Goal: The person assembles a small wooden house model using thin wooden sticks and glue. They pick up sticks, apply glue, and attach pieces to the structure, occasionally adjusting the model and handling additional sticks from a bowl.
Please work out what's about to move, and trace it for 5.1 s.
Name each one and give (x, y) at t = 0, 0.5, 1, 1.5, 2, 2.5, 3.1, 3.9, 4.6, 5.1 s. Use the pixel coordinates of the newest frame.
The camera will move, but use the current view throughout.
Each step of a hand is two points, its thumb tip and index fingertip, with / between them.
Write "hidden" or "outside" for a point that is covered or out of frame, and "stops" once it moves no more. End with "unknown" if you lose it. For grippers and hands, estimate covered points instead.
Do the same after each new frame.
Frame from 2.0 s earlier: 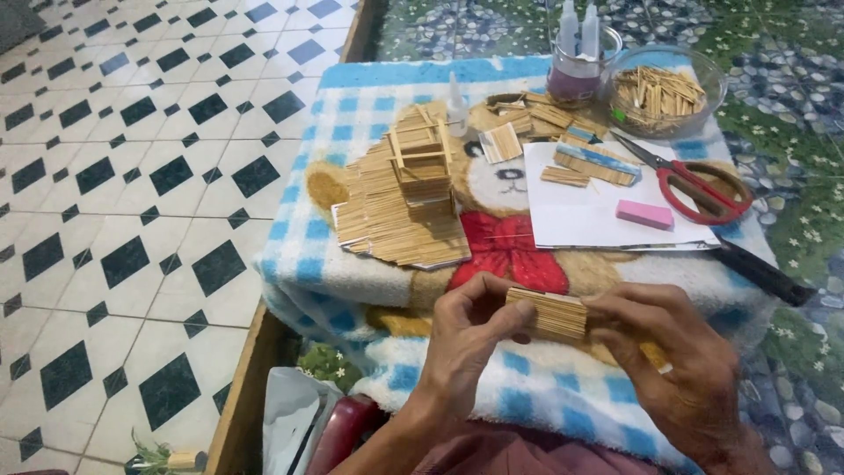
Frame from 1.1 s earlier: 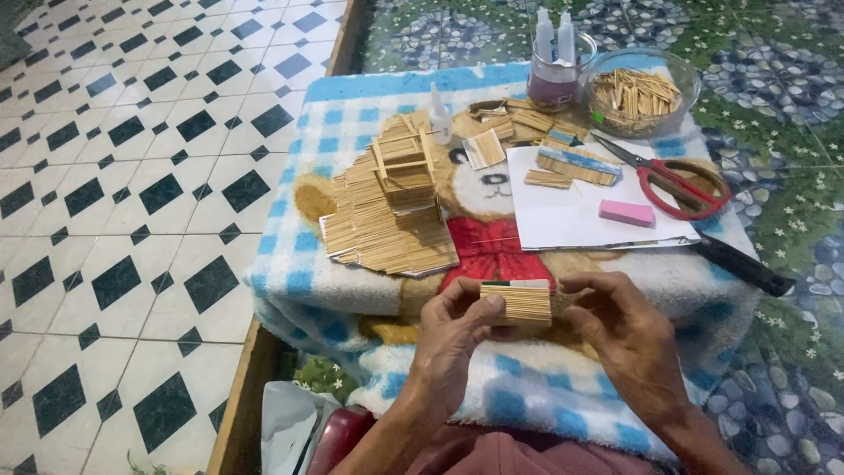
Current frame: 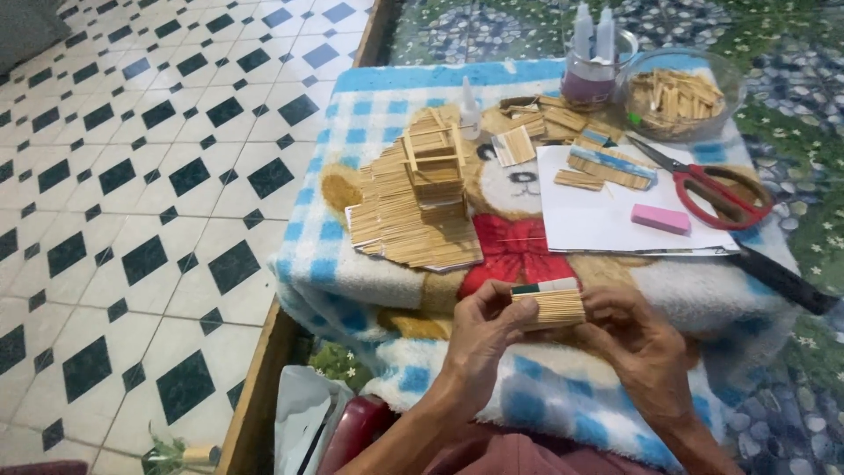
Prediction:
large rectangular stick panel: (547, 305) (575, 290) (534, 217) (524, 195) stops
left hand: (533, 301)/(526, 300) (362, 221)/(359, 208) (298, 140)/(301, 147) (305, 135)/(305, 145) (309, 138)/(308, 148) (309, 140)/(310, 151) (310, 143)/(309, 152) (311, 147)/(311, 150) stops
right hand: (580, 330)/(588, 311) (603, 294)/(605, 287) (546, 197)/(546, 190) (537, 167)/(537, 155) (518, 228)/(518, 219) (592, 165)/(595, 160) (624, 61)/(637, 32) (603, 49)/(613, 34) (575, 85)/(575, 83) (543, 110)/(562, 110)

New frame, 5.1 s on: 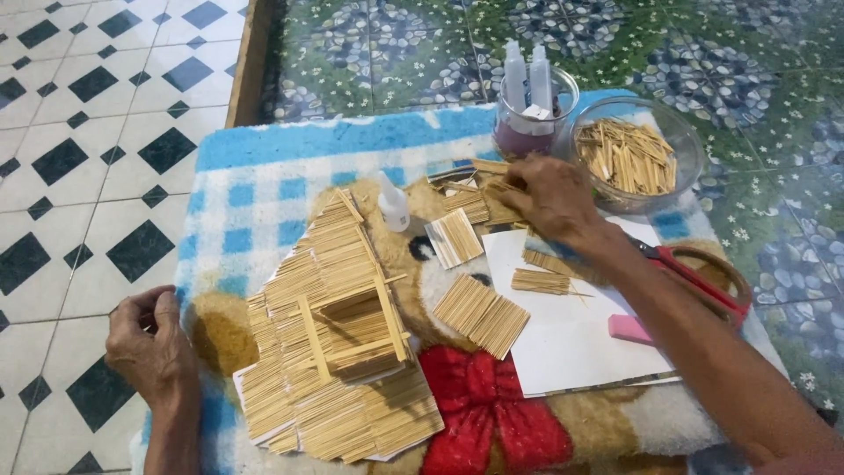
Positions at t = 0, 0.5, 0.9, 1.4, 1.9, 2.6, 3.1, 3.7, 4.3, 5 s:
small stick panel with white backing: (466, 205) (466, 205) (466, 205) (466, 205) hidden hidden (457, 201) (486, 197) (474, 204) (474, 204)
narrow stick panel: (506, 193) (507, 187) (508, 200) (511, 213) stops
right hand: (487, 196)/(509, 193) (510, 185)/(504, 169) (502, 200)/(499, 187) (499, 169)/(496, 158) (470, 199)/(462, 199) (465, 206)/(483, 197) (465, 204)/(470, 195) (496, 186)/(490, 166) (488, 178)/(491, 143) (452, 256)/(447, 222)

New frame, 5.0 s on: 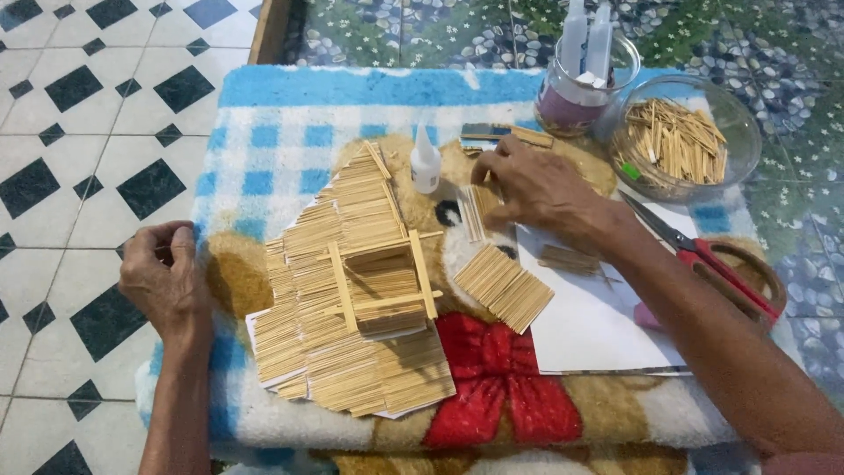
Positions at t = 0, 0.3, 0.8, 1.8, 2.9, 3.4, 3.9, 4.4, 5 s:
square stick panel with white-striped edge: (483, 211) (489, 208) (492, 195) (495, 190) (497, 203) stops
right hand: (483, 223)/(482, 186) (493, 187)/(497, 179) (547, 147)/(540, 136) (502, 170)/(510, 169) (505, 297)/(518, 267) (516, 236)/(516, 224) (523, 170)/(522, 166) (526, 160)/(531, 150) (536, 160)/(527, 144)

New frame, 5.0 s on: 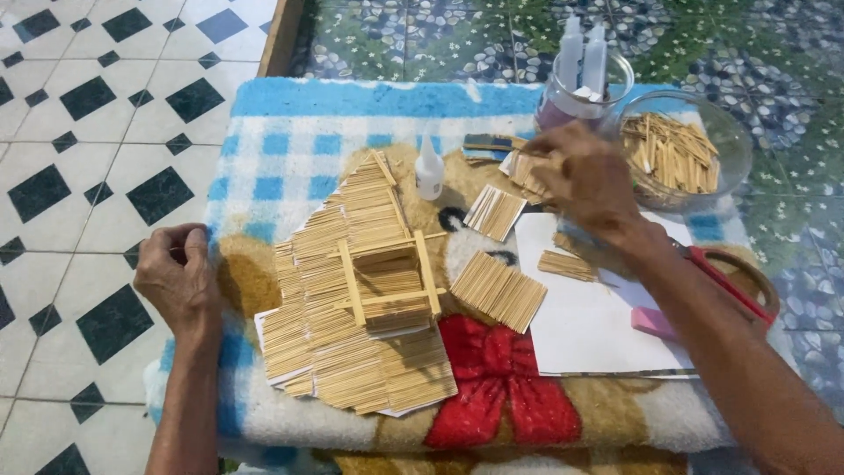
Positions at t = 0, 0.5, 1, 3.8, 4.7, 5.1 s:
square stick panel with white-striped edge: (494, 212) (500, 219) (501, 182) (757, 429) (398, 262) (389, 262)
left hand: (194, 232)/(198, 231) (189, 232)/(194, 232) (189, 231)/(196, 228) (517, 445)/(519, 420) (296, 325)/(296, 293) (314, 331)/(312, 291)
right hand: (535, 168)/(526, 153) (498, 214)/(493, 205) (519, 193)/(530, 133) outside (437, 259)/(437, 216) (426, 261)/(427, 222)

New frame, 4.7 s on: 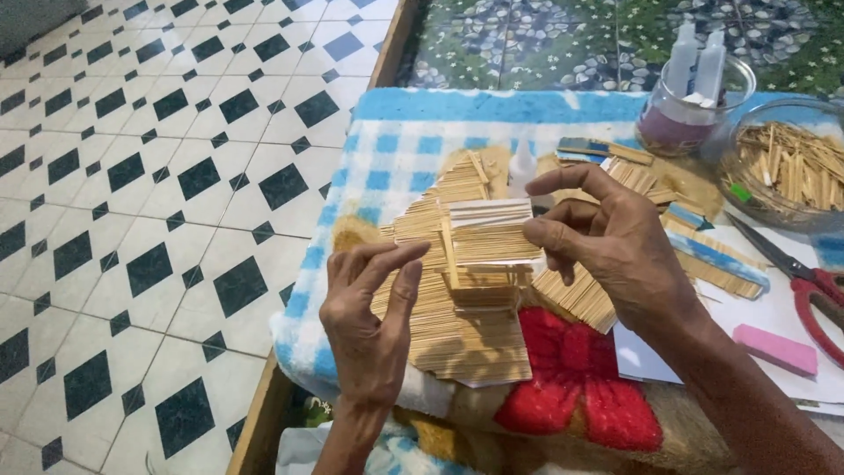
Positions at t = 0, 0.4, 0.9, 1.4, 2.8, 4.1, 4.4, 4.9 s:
square stick panel with white-striped edge: (493, 232) (486, 232) (489, 226) (467, 245) (480, 246) (482, 238) (471, 246) (475, 243)
left hand: (416, 264)/(419, 242) (429, 270)/(430, 241) (433, 271)/(416, 232) (421, 276)/(424, 292) (405, 274)/(409, 235) (466, 323)/(381, 190) (459, 311)/(386, 185) (459, 303)/(400, 190)
right hand: (527, 228)/(529, 197) (517, 230)/(521, 202) (523, 222)/(528, 195) (508, 242)/(515, 211) (541, 340)/(477, 276) (537, 314)/(488, 264) (531, 318)/(478, 268) (527, 318)/(478, 268)

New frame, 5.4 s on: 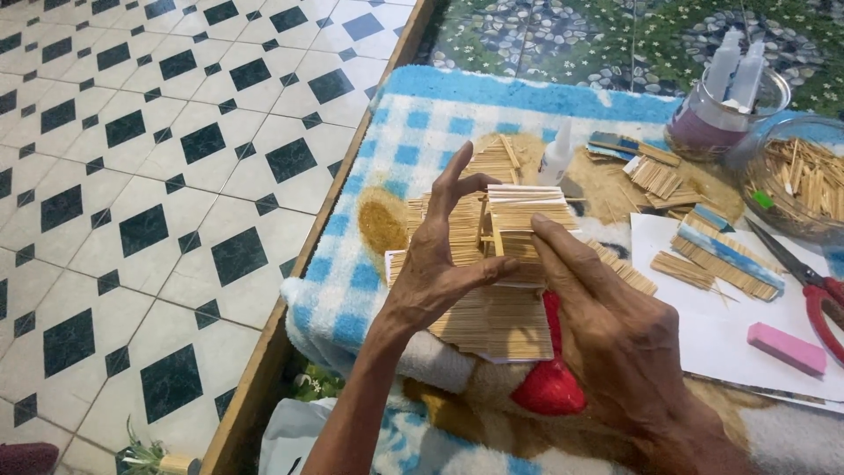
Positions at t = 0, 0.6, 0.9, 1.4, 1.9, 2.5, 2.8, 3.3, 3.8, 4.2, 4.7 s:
square stick panel with white-striped edge: (530, 208) (531, 215) (533, 215) (533, 215) (531, 213) (726, 269) (706, 334) (698, 333) stops
left hand: (519, 260)/(467, 149) (520, 255)/(469, 146) (525, 259)/(470, 147) (526, 259)/(473, 146) (525, 258)/(474, 149) (516, 230)/(448, 146) (676, 384)/(687, 368) (687, 392)/(697, 377) (683, 382)/(700, 360) (709, 360)/(726, 362) (664, 460)/(671, 461)
right hand: (556, 285)/(532, 229) (570, 292)/(532, 239) (556, 287)/(548, 237) (541, 271)/(539, 174) (534, 252)/(525, 163) (724, 303)/(744, 230) (703, 360)/(716, 297) (727, 296)/(745, 292) (780, 308)/(772, 314) (765, 353)/(778, 362) outside

